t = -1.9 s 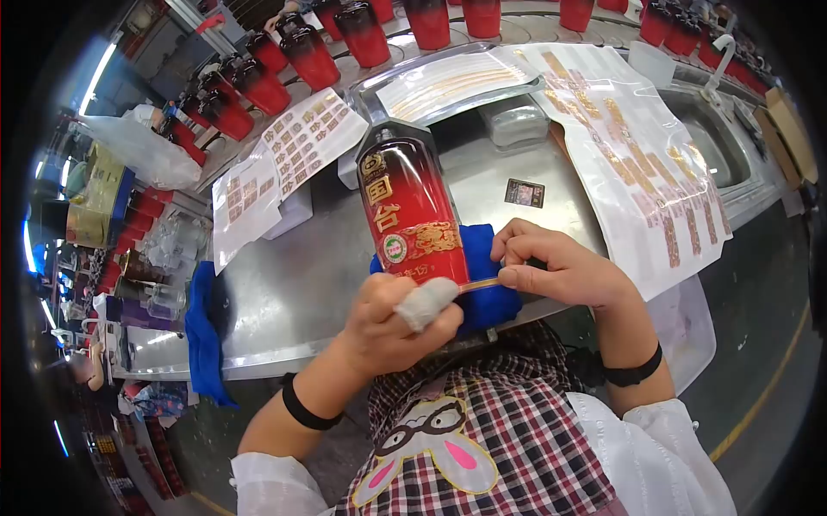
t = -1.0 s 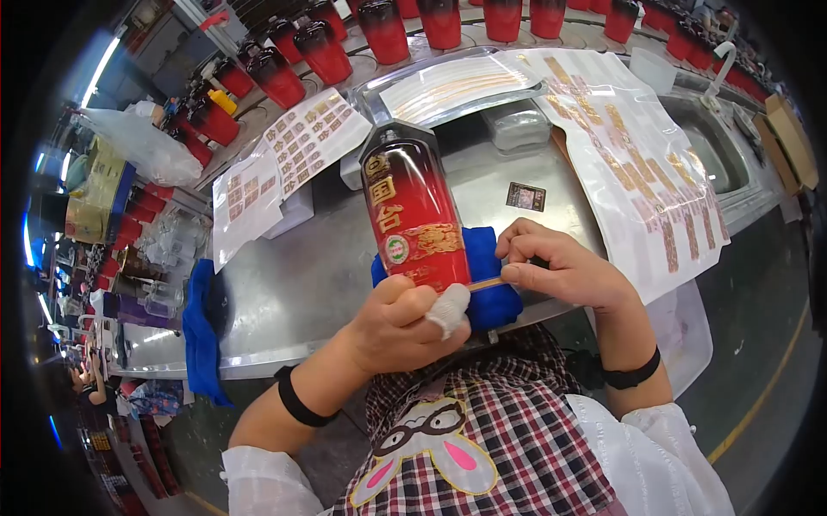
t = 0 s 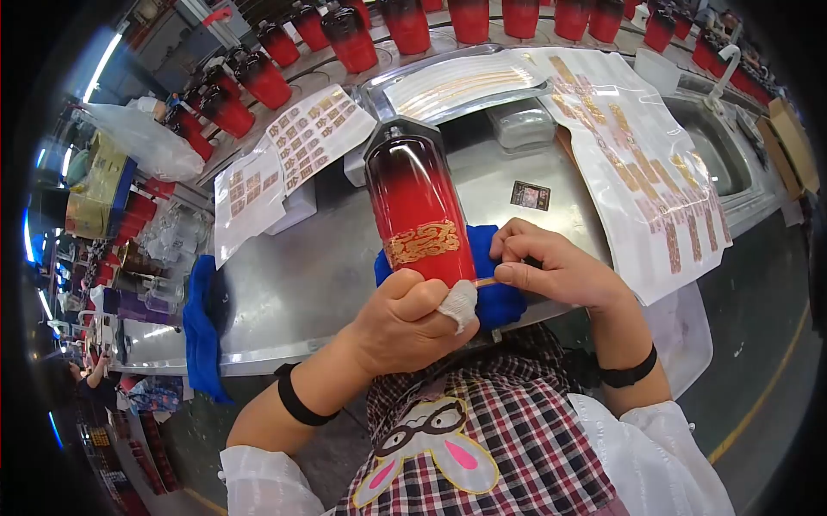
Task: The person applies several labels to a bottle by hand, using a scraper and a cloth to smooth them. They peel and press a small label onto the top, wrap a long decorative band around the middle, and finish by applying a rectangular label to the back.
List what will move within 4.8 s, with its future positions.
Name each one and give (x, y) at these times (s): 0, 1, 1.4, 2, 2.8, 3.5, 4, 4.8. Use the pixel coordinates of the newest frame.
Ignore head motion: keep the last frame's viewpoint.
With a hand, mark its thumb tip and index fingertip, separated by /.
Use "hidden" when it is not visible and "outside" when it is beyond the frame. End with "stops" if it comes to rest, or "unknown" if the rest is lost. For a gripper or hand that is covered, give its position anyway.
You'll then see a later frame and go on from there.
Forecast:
thin gold strip label: (483, 283) (481, 281) (481, 283) (468, 288) (449, 297) stops
left hand: (446, 319)/(466, 323) (446, 317)/(465, 321) (447, 317)/(464, 321) (454, 319)/(472, 318) (428, 291)/(388, 232) (427, 347)/(391, 286) (469, 344)/(446, 294) (439, 336)/(447, 320)
right hand: (499, 279)/(503, 275) (492, 278)/(504, 274) (490, 276)/(503, 274) (494, 297)/(508, 275) (470, 299)/(460, 236) stops

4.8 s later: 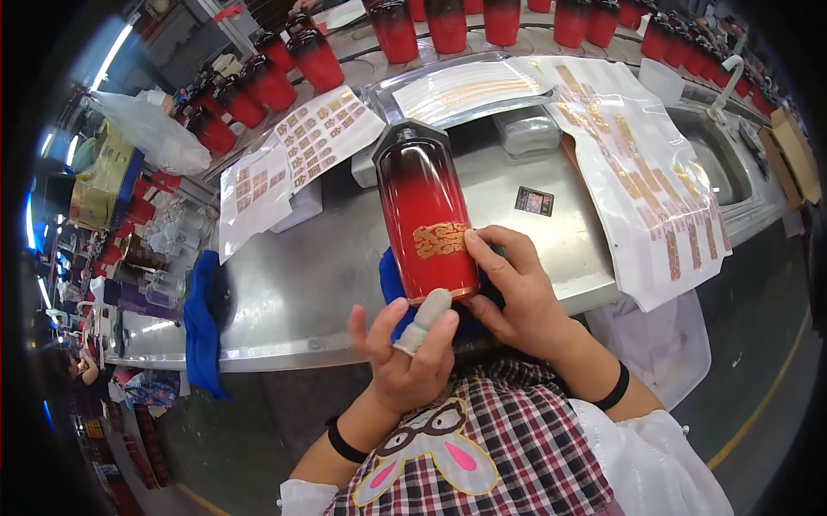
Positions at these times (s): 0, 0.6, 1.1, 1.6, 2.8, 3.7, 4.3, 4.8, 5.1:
thin gold strip label: (450, 294) (431, 301) (439, 298) stops
green scraper: hidden (470, 281) (482, 281) (492, 277) (482, 280) (492, 284) (562, 230) (548, 226) (547, 232)
square gold character label: (244, 203) (244, 203) (244, 203) (244, 203) (244, 203) (244, 203) (244, 203) (244, 203) (229, 219)
left hand: (442, 335)/(451, 320) (434, 310)/(412, 267) (444, 299)/(410, 252) (435, 310)/(408, 253) (444, 293)/(408, 226) (456, 302)/(385, 234) (230, 221)/(230, 218) (235, 213)/(236, 219) (224, 221)/(221, 225)
right hand: (473, 297)/(468, 235) (474, 288)/(473, 244) (486, 278)/(483, 237) (489, 272)/(489, 233) (484, 278)/(480, 244) (494, 285)/(489, 249) (572, 213)/(548, 183) (552, 213)/(529, 192) (550, 217)/(524, 198)

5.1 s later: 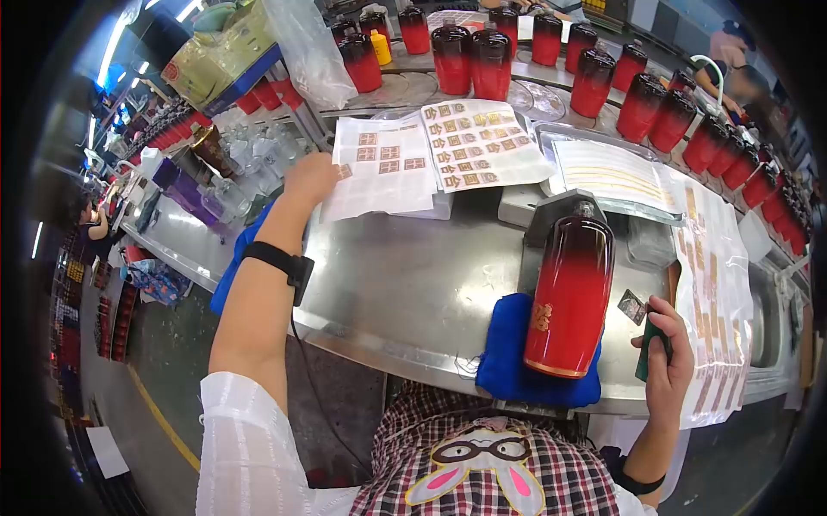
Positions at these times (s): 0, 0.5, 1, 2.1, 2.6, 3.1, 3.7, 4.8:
green scraper: (651, 350) (659, 352) (655, 355) hidden hidden hidden hidden (632, 295)
square gold character label: (342, 172) (341, 175) (338, 174) (672, 279) (638, 280) (597, 281) (590, 280) (594, 274)
left hand: (334, 170)/(327, 172) (327, 165)/(325, 166) (332, 168)/(327, 170) (589, 312)/(595, 300) (559, 389)/(542, 290) (557, 376)/(541, 278) (586, 265)/(553, 222) (586, 266)/(555, 218)
right hand: (657, 338)/(651, 316) (664, 338)/(656, 318) (655, 343)/(648, 322) (686, 288)/(685, 284) (707, 257)/(708, 255) (611, 273)/(621, 269) (622, 293)/(633, 262) (596, 320)/(613, 269)

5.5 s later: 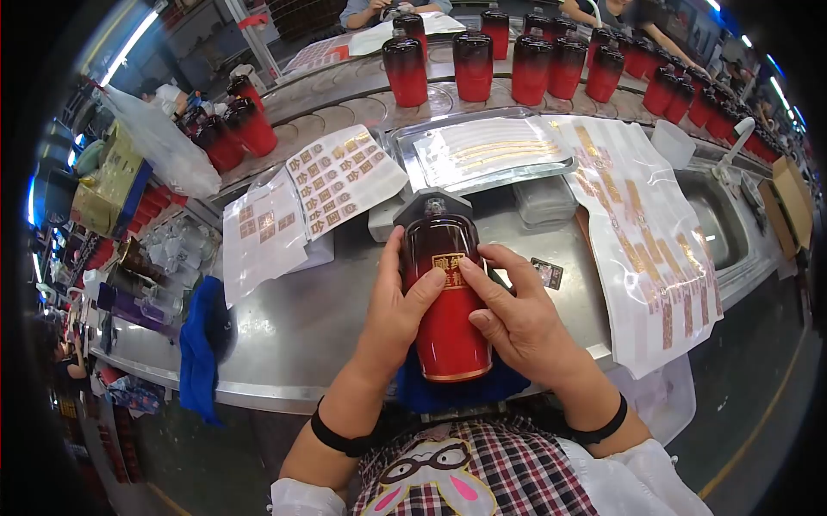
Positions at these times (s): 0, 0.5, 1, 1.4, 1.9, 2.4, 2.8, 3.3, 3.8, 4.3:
green scraper: (498, 280) (507, 335) (491, 336) (488, 333) (490, 335) hidden hidden hidden (463, 234) (455, 284)
left hand: (436, 269)/(410, 227) (447, 273)/(403, 229) (448, 272)/(404, 229) (431, 262)/(413, 226) (435, 266)/(408, 229) (428, 266)/(408, 230) (431, 267)/(407, 230) (435, 266)/(407, 229) (437, 268)/(407, 229) (393, 271)/(402, 241)
right hand: (471, 315)/(464, 264) (515, 308)/(501, 280) (497, 303)/(487, 290) (496, 304)/(490, 290) (497, 303)/(490, 291) (515, 301)/(503, 253) (493, 310)/(465, 259) (493, 310)/(464, 261) (451, 226)/(440, 205) (446, 287)/(448, 271)

